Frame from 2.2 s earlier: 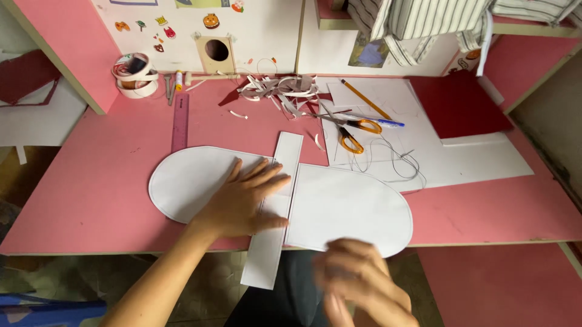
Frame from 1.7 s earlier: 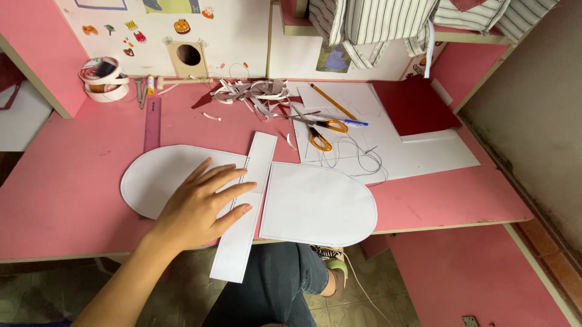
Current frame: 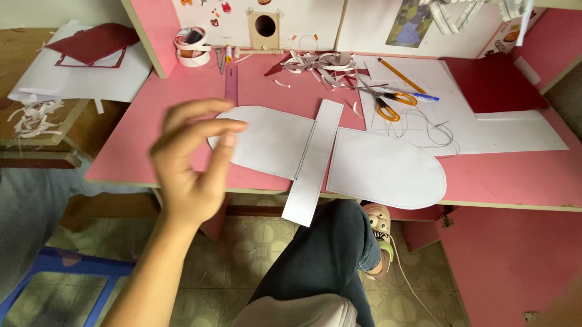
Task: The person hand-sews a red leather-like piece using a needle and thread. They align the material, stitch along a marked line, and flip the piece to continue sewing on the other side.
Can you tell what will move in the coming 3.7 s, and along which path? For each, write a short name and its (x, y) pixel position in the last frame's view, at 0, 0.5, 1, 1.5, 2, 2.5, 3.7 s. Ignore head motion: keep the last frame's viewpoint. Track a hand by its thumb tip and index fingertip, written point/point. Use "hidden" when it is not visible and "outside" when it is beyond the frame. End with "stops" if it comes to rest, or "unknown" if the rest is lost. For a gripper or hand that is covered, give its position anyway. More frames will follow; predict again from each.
needle with black thread: (427, 133) (427, 133) (427, 133) (427, 133) (427, 133) (426, 137) (456, 131)
right hand: (536, 89)/(522, 86) (453, 130)/(469, 144) (453, 129)/(462, 124) (429, 102)/(431, 97) (249, 209)/(237, 202) (450, 121)/(450, 117) outside

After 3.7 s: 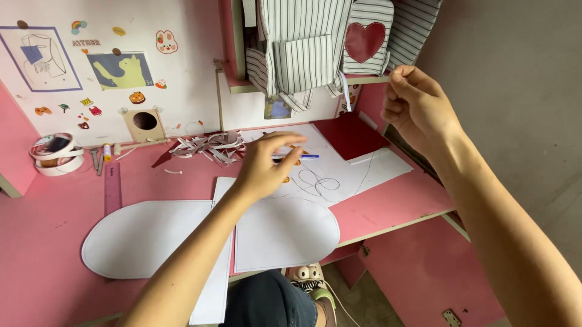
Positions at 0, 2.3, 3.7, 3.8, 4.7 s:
white rounded panel with stitched-on strip: (164, 240) (164, 240) (177, 231) stops
needle with black thread: (320, 183) (338, 207) (307, 175) stops
left hand: (301, 148)/(307, 138) (301, 137)/(297, 139) (223, 199)/(221, 198) stops
right hand: (391, 76)/(389, 75) (488, 137)/(481, 138) (230, 185)/(226, 183) stops

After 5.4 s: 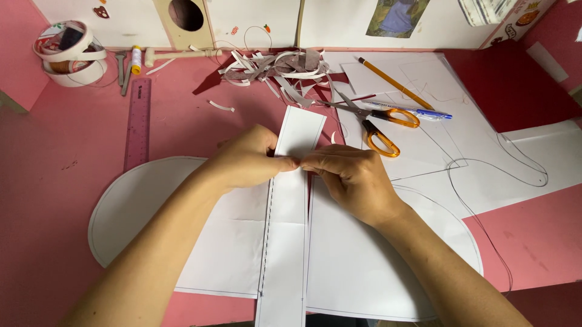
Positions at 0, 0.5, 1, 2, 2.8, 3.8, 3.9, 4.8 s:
white rounded panel with stitched-on strip: (227, 227) (230, 224) (235, 227) (243, 232) (250, 230) (248, 231) (248, 230) (244, 230)
needle with black thread: (457, 167) (462, 167) (466, 168) (471, 171) (474, 169) (472, 168) stops
left hand: (292, 164)/(278, 173) (301, 159)/(290, 162) (308, 171)/(315, 154) (313, 156)/(321, 162) (316, 148)/(328, 153) (317, 149)/(327, 157) (316, 150)/(326, 158) (318, 157)/(319, 165)
right hand: (315, 160)/(299, 164) (328, 146)/(320, 146) (330, 189)/(325, 183) (328, 167)/(323, 172) (333, 165)/(323, 167) (334, 168)/(322, 167) (334, 168)/(321, 167) (332, 172)/(320, 172)

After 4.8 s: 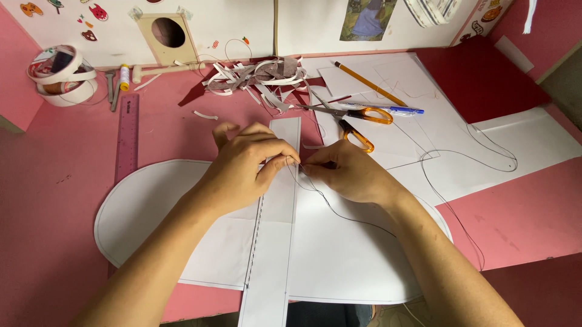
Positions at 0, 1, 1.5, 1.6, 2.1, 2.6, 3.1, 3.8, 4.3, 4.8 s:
white rounded panel with stitched-on strip: (221, 227) (221, 229) (221, 231) (221, 232) (219, 233) (219, 234) (213, 237) (193, 250) (188, 248) (192, 251)
white rounded panel: (360, 238) (361, 241) (362, 239) (364, 239) (362, 237) (359, 240) (357, 242) (360, 262) (354, 271) (345, 267)
needle with black thread: (428, 156) (425, 157) (424, 157) (424, 157) (425, 159) (425, 161) (432, 166) (450, 170) (443, 167) (447, 172)
left hand: (289, 156)/(291, 164) (287, 158)/(288, 164) (289, 160)/(290, 166) (289, 161)/(289, 168) (288, 160)/(289, 156) (291, 165)/(284, 171) (286, 169)/(287, 164) (271, 189)/(260, 176) (278, 193)/(273, 173) (267, 195)/(274, 163)
right hand: (309, 171)/(299, 171) (313, 171)/(304, 174) (313, 170)/(304, 174) (312, 170)/(303, 173) (306, 165)/(302, 160) (303, 168)/(299, 166) (310, 163)/(297, 165) (288, 183)/(282, 168) (276, 165)/(283, 146) (279, 160)/(298, 136)

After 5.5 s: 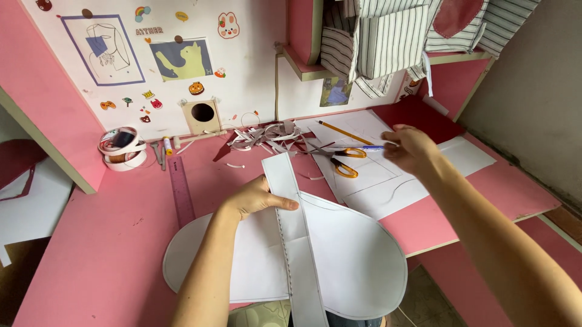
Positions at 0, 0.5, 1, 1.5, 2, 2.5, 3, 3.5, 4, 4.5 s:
white rounded panel with stitched-on strip: (254, 252) (251, 253) (251, 253) (249, 253) (254, 250) (252, 252) (252, 249) (259, 211) (254, 187) (248, 186)
white rounded panel: (355, 256) (354, 259) (356, 262) (357, 260) (357, 257) (357, 258) (354, 256) (333, 238) (322, 242) (304, 245)
needle with black thread: (393, 189) (375, 193) (366, 196) (383, 184) (397, 180) (404, 190) (400, 190) stops
left hand: (297, 209)/(298, 190) (298, 213)/(300, 193) (299, 213)/(302, 191) (296, 213)/(300, 190) (299, 210)/(304, 188) (298, 211)/(303, 192) (299, 208)/(300, 190) (312, 180)/(289, 142) (291, 215)/(313, 165) (255, 167)/(240, 146)
right hand: (385, 136)/(393, 128) (358, 160)/(352, 160) (318, 171)/(319, 171) (406, 139)/(403, 128) (304, 178)/(320, 187) (390, 162)/(406, 173) (304, 178)/(315, 197) (314, 170)/(318, 179) (315, 182)/(318, 186) (314, 173)/(317, 173)

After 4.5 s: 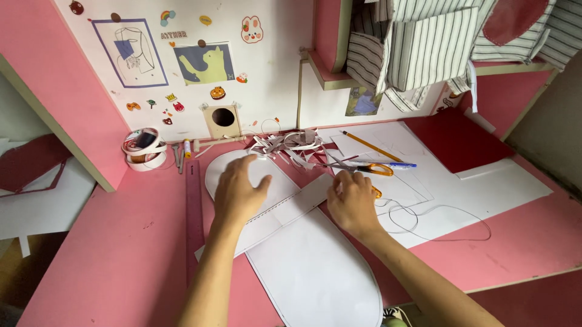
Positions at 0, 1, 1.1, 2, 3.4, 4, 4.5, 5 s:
white rounded panel with stitched-on strip: (259, 200) (261, 175) (263, 171) (263, 183) stops
needle with black thread: (426, 221) (435, 219) (434, 219) (415, 216) (412, 217) stops
left hand: (268, 180)/(255, 157) (225, 146)/(221, 135) (231, 143)/(227, 127) (300, 212)/(303, 198) (298, 215)/(304, 213) stops
right hand: (331, 191)/(336, 190) (358, 162)/(351, 150) (358, 162)/(351, 153) (309, 188)/(309, 184) (311, 196)/(314, 194) stops

